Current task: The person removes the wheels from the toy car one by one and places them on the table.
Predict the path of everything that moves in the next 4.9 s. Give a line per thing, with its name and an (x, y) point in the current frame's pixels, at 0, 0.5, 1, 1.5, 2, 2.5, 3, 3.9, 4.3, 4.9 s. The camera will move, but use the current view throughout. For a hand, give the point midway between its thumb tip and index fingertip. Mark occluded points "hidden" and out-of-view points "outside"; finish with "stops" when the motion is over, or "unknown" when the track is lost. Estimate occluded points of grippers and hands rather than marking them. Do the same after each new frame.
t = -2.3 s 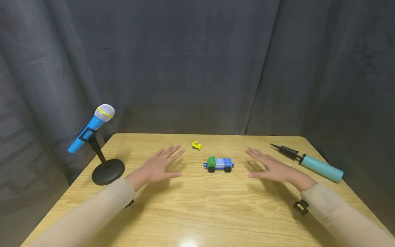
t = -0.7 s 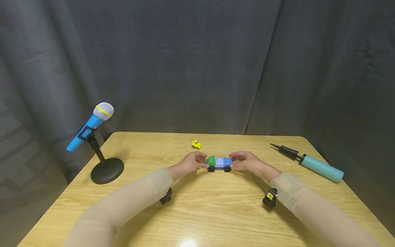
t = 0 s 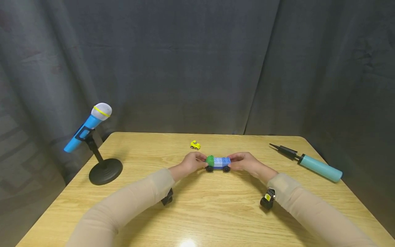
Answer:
blue and green toy car: (218, 162) (215, 161) (210, 160) (206, 162) (204, 164) (198, 160) (199, 158) (200, 159) (200, 158) (194, 154)
black toy wheel: (226, 169) (224, 167) (219, 166) (216, 166) (214, 166) (206, 160) (206, 156) stops
black toy wheel: (209, 169) (207, 168) (200, 170) (197, 173) (196, 176) (191, 173) (193, 171) (195, 172) (194, 171) (189, 167)
left hand: (210, 163) (210, 159) (211, 162) (210, 165) (208, 168) (202, 162) (202, 159) (204, 161) (203, 160) (197, 155)
right hand: (230, 163) (228, 160) (223, 159) (218, 158) (215, 159) (213, 162) (208, 162) (209, 164) (210, 164) (212, 160)

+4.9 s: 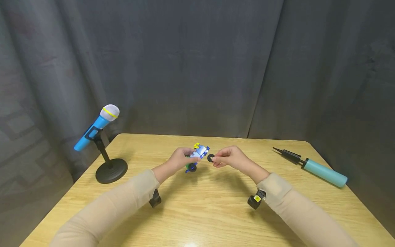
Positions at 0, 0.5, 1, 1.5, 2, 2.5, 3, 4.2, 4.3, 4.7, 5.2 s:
blue and green toy car: (197, 155) (195, 153) (196, 153) (196, 152) (197, 152) (200, 152) (203, 150) stops
black toy wheel: (211, 158) (206, 172) (197, 190) (196, 193) stops
black toy wheel: (192, 167) (190, 164) (192, 164) (193, 163) (192, 163) (196, 164) (199, 161) (199, 162) (200, 162) (201, 165) (209, 172)
left hand: (200, 156) (197, 153) (199, 153) (199, 152) (199, 152) (203, 152) (205, 150) (209, 152) stops
right hand: (215, 161) (210, 174) (201, 189) (200, 192) (200, 191) (200, 173) (201, 168) (201, 171) (201, 171) (203, 171) (214, 174)

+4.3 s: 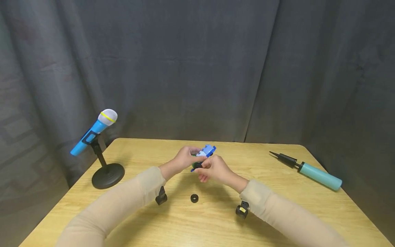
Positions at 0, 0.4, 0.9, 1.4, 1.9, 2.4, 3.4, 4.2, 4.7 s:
black toy wheel: (197, 165) (199, 168) (207, 175) (215, 187) (214, 196) stops
right hand: (199, 175) (201, 175) (212, 177) (218, 187) (217, 195) (218, 191) (218, 153) (222, 148) (220, 148)

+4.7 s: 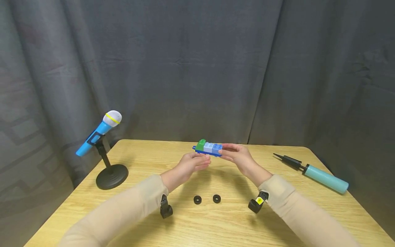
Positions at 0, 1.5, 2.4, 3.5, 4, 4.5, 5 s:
blue and green toy car: (209, 148) (210, 158) (209, 164) stops
black toy wheel: hidden (218, 152) (221, 162) (214, 162) stops
black toy wheel: hidden (215, 167) (205, 173) (199, 175) stops
right hand: (223, 150) (223, 150) (222, 155) (217, 166) stops

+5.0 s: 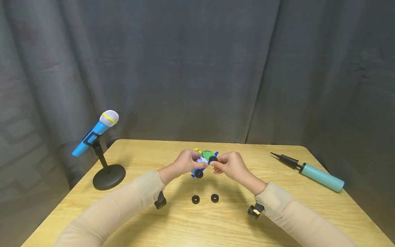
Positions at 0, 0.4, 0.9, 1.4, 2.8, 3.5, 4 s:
black toy wheel: (213, 160) (212, 159) (211, 160) (215, 162) (236, 198) stops
right hand: (214, 167) (213, 167) (213, 167) (219, 169) (240, 199) (237, 186) (221, 176)

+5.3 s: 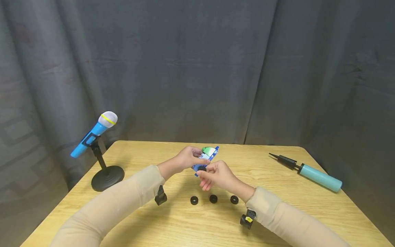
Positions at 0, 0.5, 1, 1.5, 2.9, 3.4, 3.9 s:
black toy wheel: (202, 169) (206, 171) (222, 180) (243, 181) (256, 200) stops
right hand: (201, 178) (204, 179) (225, 186) (247, 182) (248, 173) (222, 159) (217, 159)

